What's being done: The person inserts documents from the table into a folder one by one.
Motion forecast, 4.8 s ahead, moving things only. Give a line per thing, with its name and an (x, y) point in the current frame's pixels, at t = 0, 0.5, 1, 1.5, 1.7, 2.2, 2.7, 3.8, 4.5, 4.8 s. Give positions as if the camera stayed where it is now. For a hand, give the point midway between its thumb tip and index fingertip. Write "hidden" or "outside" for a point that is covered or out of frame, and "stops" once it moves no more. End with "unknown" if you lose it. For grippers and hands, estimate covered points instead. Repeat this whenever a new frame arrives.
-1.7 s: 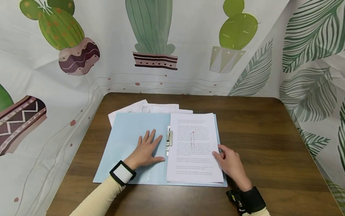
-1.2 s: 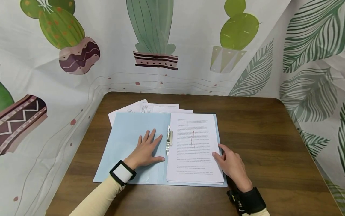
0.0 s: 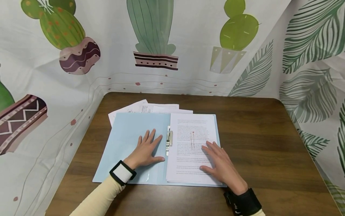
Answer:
technical drawing sheet with red stamp: (129, 109) (129, 109) (129, 109) (129, 109) (129, 109) (129, 109) (144, 106) stops

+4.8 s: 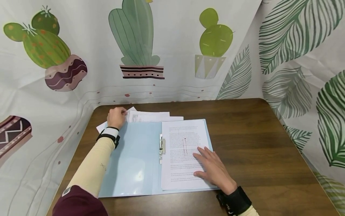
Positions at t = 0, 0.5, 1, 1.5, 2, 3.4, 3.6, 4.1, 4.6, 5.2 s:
technical drawing sheet with red stamp: (128, 116) (125, 113) (116, 108) (112, 101) (112, 99) (136, 133) (144, 142) (160, 137) (164, 137) (181, 132)
left hand: (123, 112) (119, 103) (107, 85) (96, 73) (95, 68) (138, 87) (146, 93) (157, 97) (159, 95) (147, 109)

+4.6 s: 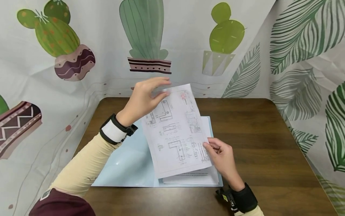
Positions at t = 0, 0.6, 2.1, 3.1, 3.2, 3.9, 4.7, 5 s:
technical drawing sheet with red stamp: (176, 131) (189, 128) (196, 136) (193, 144) (192, 145) (189, 147) stops
left hand: (168, 89) (153, 103) (154, 142) unknown
right hand: (201, 142) (212, 143) (216, 149) (211, 152) (210, 153) (208, 156) stops

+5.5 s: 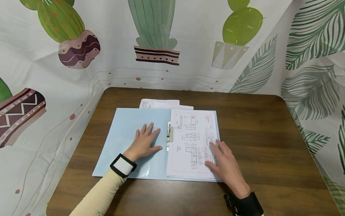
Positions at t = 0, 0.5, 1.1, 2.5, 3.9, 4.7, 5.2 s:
plain text page: hidden hidden hidden (174, 107) (174, 106) (170, 102) (167, 96)
right hand: (206, 153) (201, 160) stops

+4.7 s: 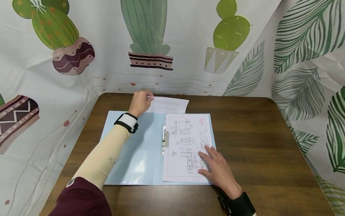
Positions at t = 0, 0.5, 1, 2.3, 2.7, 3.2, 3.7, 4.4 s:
plain text page: (165, 106) (162, 100) (157, 92) (169, 97) (179, 118) (184, 134) (185, 140) (191, 139)
left hand: (151, 97) (148, 85) (140, 68) (139, 65) (150, 81) (158, 97) (160, 104) (157, 109)

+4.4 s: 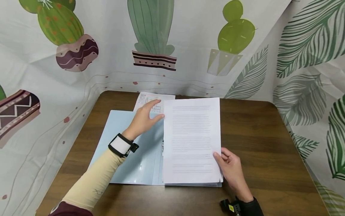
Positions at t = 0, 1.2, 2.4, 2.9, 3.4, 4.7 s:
plain text page: (192, 140) (194, 144) (189, 147) stops
left hand: (160, 109) (154, 145) unknown
right hand: (211, 150) (211, 151) (209, 153) (206, 155) (207, 152) (179, 98)

